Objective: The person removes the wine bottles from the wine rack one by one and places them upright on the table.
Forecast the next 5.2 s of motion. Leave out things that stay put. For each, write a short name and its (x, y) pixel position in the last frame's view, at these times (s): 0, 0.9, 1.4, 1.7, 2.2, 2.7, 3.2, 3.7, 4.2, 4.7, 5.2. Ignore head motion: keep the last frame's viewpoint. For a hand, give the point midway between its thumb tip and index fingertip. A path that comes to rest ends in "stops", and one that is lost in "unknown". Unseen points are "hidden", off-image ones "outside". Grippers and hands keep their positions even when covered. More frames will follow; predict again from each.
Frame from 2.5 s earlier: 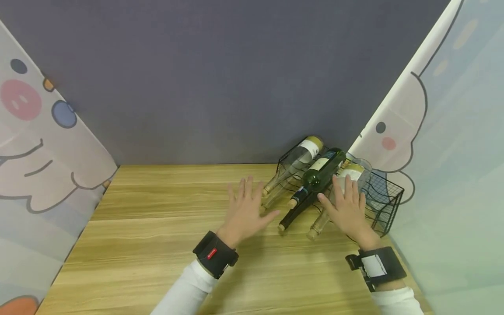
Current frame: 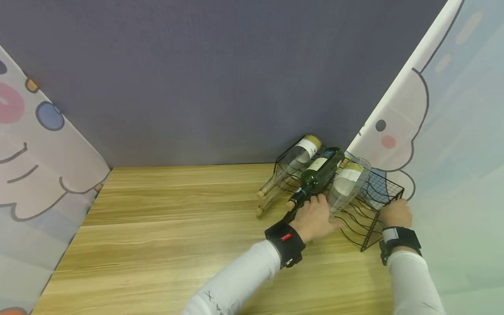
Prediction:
clear glass wine bottle with cork and white-gold label: (343, 189) (341, 188) (341, 190) (341, 190) (343, 187) (340, 184) (330, 180) (316, 173) (298, 167) (276, 163) (254, 160)
left hand: (335, 215) (337, 223) (335, 222) (336, 223) (335, 224) (329, 221) (321, 220) (308, 217) (286, 213) (261, 209) (238, 204)

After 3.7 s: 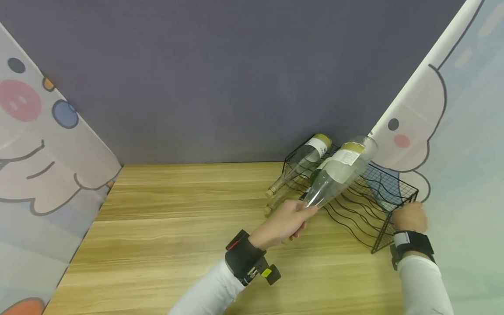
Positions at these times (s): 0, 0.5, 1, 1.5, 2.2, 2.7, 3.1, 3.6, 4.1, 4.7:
clear glass wine bottle with cork and white-gold label: (333, 175) (313, 170) (289, 164) (265, 162) (243, 165) (237, 168) (235, 173) (230, 177) (229, 182) (228, 186)
left hand: (318, 218) (296, 213) (270, 208) (247, 203) (226, 204) (223, 203) (222, 207) (221, 211) (218, 213) (218, 217)

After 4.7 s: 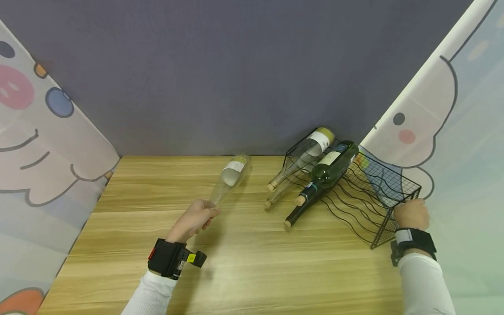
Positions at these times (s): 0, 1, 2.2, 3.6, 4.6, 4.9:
clear glass wine bottle with cork and white-gold label: (228, 180) (227, 182) (215, 180) (207, 179) (211, 176) (211, 175)
left hand: (217, 211) (211, 213) (169, 197) (167, 189) (216, 197) (216, 201)

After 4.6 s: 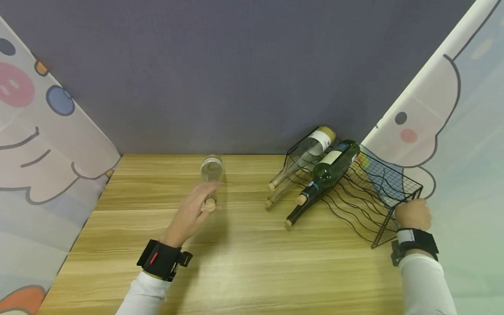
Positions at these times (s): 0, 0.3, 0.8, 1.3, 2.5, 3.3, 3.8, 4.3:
left hand: (217, 196) (217, 199) (216, 196) (216, 186) (206, 169) (205, 146) (196, 143) (200, 138)

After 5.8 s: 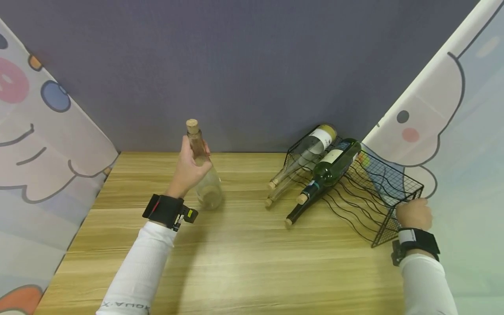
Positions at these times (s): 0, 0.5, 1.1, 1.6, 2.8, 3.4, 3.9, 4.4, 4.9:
clear glass wine bottle with cork and white-gold label: (206, 179) (200, 173) (196, 172) (189, 170) (160, 162) stops
left hand: (201, 151) (192, 144) (184, 140) (179, 139) (144, 127) (143, 129) (142, 129) (117, 107) (107, 89)

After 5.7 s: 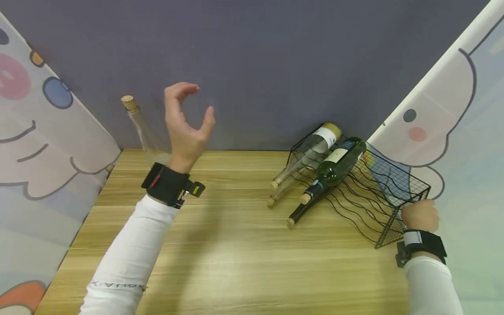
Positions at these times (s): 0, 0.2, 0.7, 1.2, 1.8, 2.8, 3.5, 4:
left hand: (200, 94) (244, 112) (293, 140) (312, 169) (321, 190) stops

